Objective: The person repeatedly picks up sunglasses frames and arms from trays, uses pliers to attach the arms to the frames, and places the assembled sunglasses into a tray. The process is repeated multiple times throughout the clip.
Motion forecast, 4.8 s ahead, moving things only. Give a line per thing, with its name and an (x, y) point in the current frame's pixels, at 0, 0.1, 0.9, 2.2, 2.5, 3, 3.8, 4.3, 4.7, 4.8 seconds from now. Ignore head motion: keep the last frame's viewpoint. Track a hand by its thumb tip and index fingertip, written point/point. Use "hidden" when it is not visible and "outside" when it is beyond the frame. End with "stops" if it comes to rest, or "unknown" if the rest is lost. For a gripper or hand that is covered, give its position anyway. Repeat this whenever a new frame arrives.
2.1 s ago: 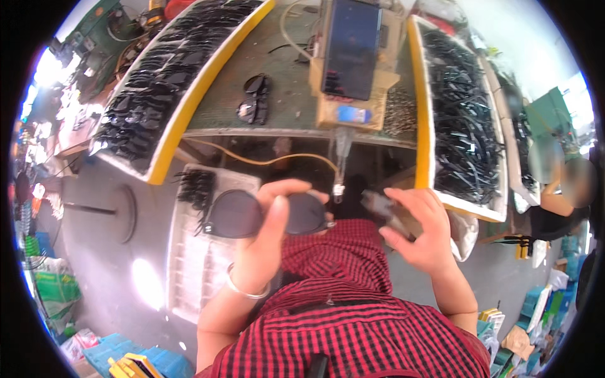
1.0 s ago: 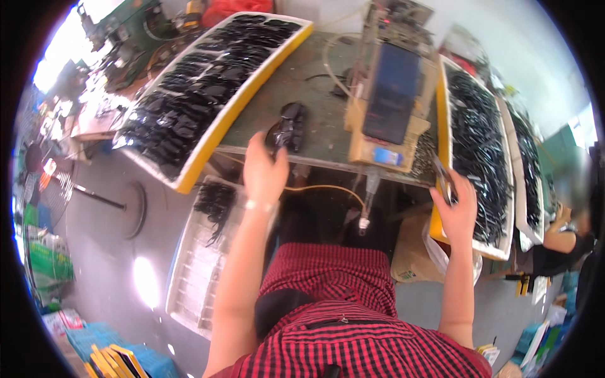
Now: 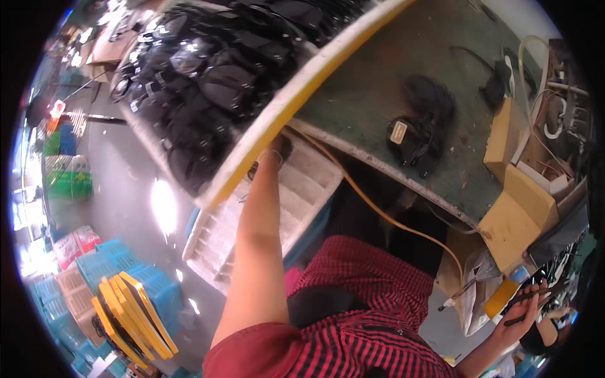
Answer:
metal pliers: (535, 297) (535, 298) (532, 314) (465, 347) (456, 311) (463, 304) stops
black sunglasses: hidden hidden hidden (400, 359) (397, 299) (414, 285) stops
black sunglasses arm: hidden hidden hidden (471, 340) (454, 307) (466, 297) stops
left hand: (281, 131)/(261, 126) (278, 131)/(256, 127) (267, 156)/(255, 154) (409, 373)/(432, 351) (414, 299)/(425, 283) (437, 291)/(445, 272) (435, 293)/(444, 273) (435, 295)/(445, 274) (434, 289)/(444, 272) (433, 289)/(443, 271)
right hand: (536, 297)/(543, 279) (535, 300)/(542, 282) (532, 313)/(540, 295) (443, 338)/(445, 335) (438, 309)/(437, 302) (452, 297)/(451, 287) stops

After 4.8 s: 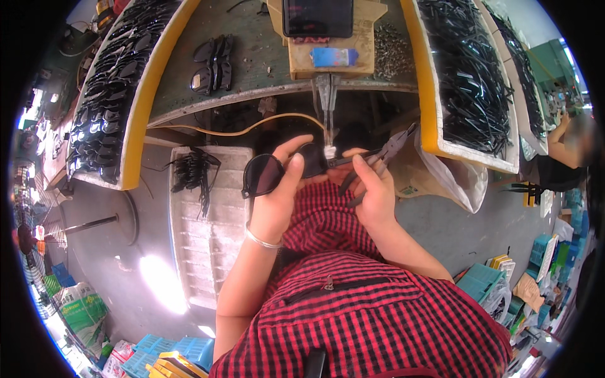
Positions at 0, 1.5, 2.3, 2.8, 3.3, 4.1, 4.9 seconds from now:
metal pliers: (381, 160) (364, 215) (437, 105) (431, 127) (475, 133) (508, 148) (499, 135)
black sunglasses: (222, 63) (222, 63) (222, 63) (222, 41) hidden hidden hidden
black sunglasses: (286, 169) (238, 202) (202, 63) (194, 73) hidden hidden hidden
left hand: (299, 155)/(310, 139) (240, 168)/(274, 170) (220, 59)/(192, 64) (220, 58)/(208, 46) (75, 99)/(78, 81) (91, 178)/(90, 164) (198, 158)/(198, 165)
right hand: (359, 158)/(348, 154) (376, 234)/(361, 200) (423, 119)/(431, 84) (417, 143)/(425, 112) (458, 140)/(466, 116) (493, 155)/(500, 138) (487, 140)/(491, 123)

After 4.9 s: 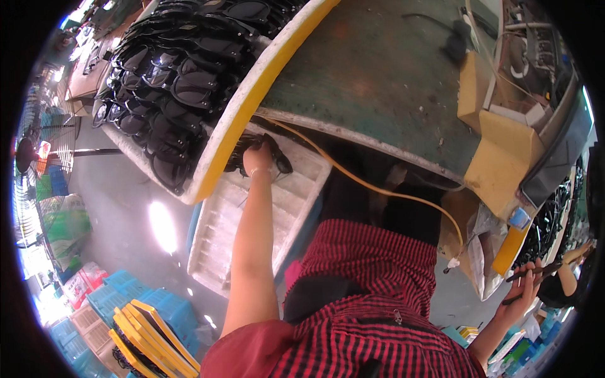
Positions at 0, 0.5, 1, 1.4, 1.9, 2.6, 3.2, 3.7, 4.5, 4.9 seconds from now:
metal pliers: (539, 274) (503, 310) (469, 292) (476, 269) (477, 270) (478, 271) (477, 270) (476, 268) (545, 248) (460, 307)
black sunglasses: (268, 151) (277, 272) (404, 300) (411, 257) (419, 255) (415, 260) (413, 258) (412, 254) (428, 348) (413, 331)
black sunglasses arm: hidden (313, 290) (461, 291) (470, 263) (474, 262) (474, 264) (473, 262) (473, 259) (553, 226) hidden
left hand: (265, 143)/(260, 148) (251, 266)/(266, 263) (414, 317)/(426, 286) (429, 253)/(433, 239) (439, 251)/(443, 236) (436, 257)/(442, 236) (436, 257)/(441, 236) (432, 252)/(438, 233) (439, 345)/(463, 300) (440, 316)/(454, 291)
right hand: (531, 275)/(538, 260) (495, 309)/(496, 286) (451, 292)/(450, 288) (462, 264)/(461, 257) (467, 265)/(465, 255) (466, 266)/(465, 257) (467, 263)/(465, 254) (466, 261)/(463, 252) (554, 242)/(548, 229) (458, 310)/(479, 296)

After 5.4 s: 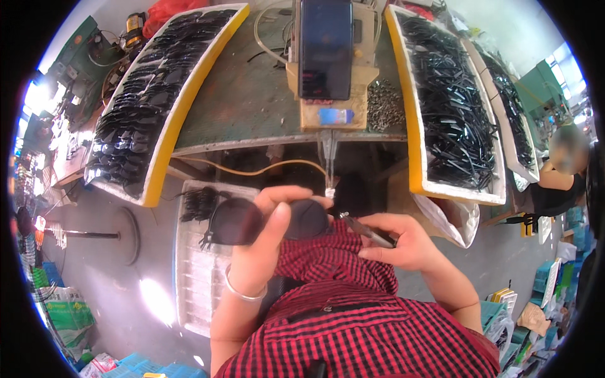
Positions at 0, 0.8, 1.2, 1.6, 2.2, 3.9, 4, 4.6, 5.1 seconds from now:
metal pliers: (367, 232) (433, 163) (458, 197) (431, 195) (410, 192) (416, 191) (407, 192) (380, 215) (381, 192)
black sunglasses: (268, 220) (232, 111) stops
black sunglasses: hidden hidden hidden hidden hidden (229, 211) (224, 222) (286, 237) (294, 202)
black sunglasses arm: hidden hidden hidden hidden hidden hidden (243, 224) (355, 223) (365, 191)
left hand: (281, 200)/(299, 196) (241, 117)/(221, 106) (309, 103)/(293, 87) (300, 80)/(295, 85) (242, 107)/(237, 100) (230, 211)/(229, 210) (224, 223)/(224, 217) (313, 229)/(319, 214) (302, 191)/(314, 182)
right hand: (366, 246)/(362, 218) (424, 176)/(438, 152) (442, 204)/(457, 184) (415, 205)/(429, 183) (391, 204)/(404, 177) (399, 200)/(403, 185) (384, 204)/(388, 190) (350, 219)/(351, 217) (360, 193)/(357, 189)

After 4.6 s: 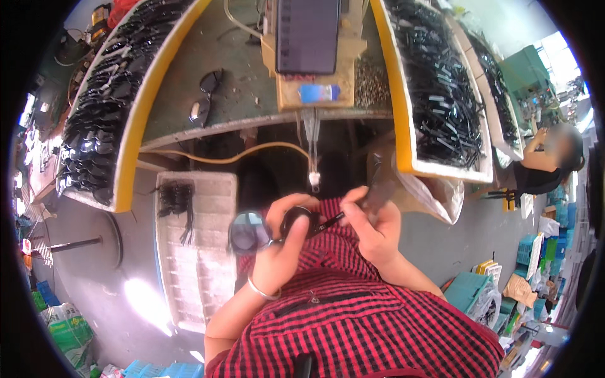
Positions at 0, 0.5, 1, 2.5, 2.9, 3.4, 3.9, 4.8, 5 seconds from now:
metal pliers: (375, 200) (372, 174) (374, 178) (373, 181) (373, 205) (436, 149) (355, 182) (418, 101) (410, 100)
black sunglasses: (274, 229) (278, 189) (278, 188) (273, 185) (252, 219) (229, 175) (252, 171) (190, 95) (190, 95)
black sunglasses arm: (348, 210) (355, 173) (363, 175) (360, 178) (365, 195) hidden hidden hidden hidden
left hand: (302, 219)/(308, 201) (288, 175)/(299, 165) (287, 173)/(300, 163) (281, 174)/(297, 166) (247, 205)/(277, 184) (225, 155)/(258, 127) (271, 148)/(292, 131) (190, 94)/(177, 89) (187, 89)/(177, 87)
right hand: (343, 205)/(343, 204) (350, 175)/(345, 171) (355, 178)/(349, 173) (351, 181)/(347, 176) (369, 191)/(360, 189) (424, 152)/(423, 128) (369, 194)/(359, 156) (423, 113)/(429, 108) (416, 112)/(419, 104)

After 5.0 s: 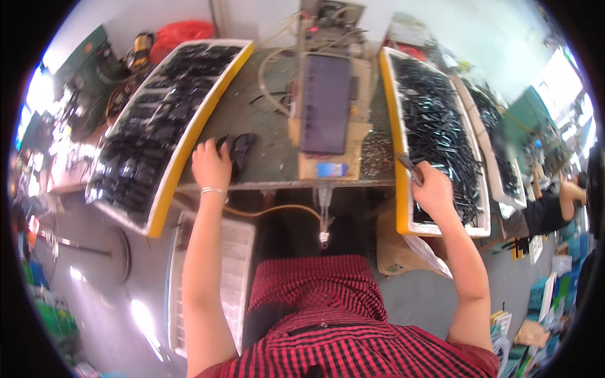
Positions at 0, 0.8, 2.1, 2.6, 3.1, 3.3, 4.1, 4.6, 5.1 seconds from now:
metal pliers: (411, 169) (457, 159) hidden (363, 254) (358, 268) (360, 240) (369, 243) stops
black sunglasses: hidden hidden (176, 288) (248, 281) (296, 271) (297, 258) (295, 249) stops
left hand: (223, 146)/(214, 142) (194, 256)/(192, 259) (165, 289)/(168, 290) (208, 276)/(220, 271) (315, 277)/(311, 252) (302, 248)/(309, 237) (307, 238)/(310, 224) stops
right hand: (416, 180)/(420, 172) (445, 163)/(448, 152) (328, 194)/(327, 183) (339, 270)/(338, 247) (340, 264)/(336, 262) (345, 242)/(343, 239) (355, 237)/(350, 233) stops

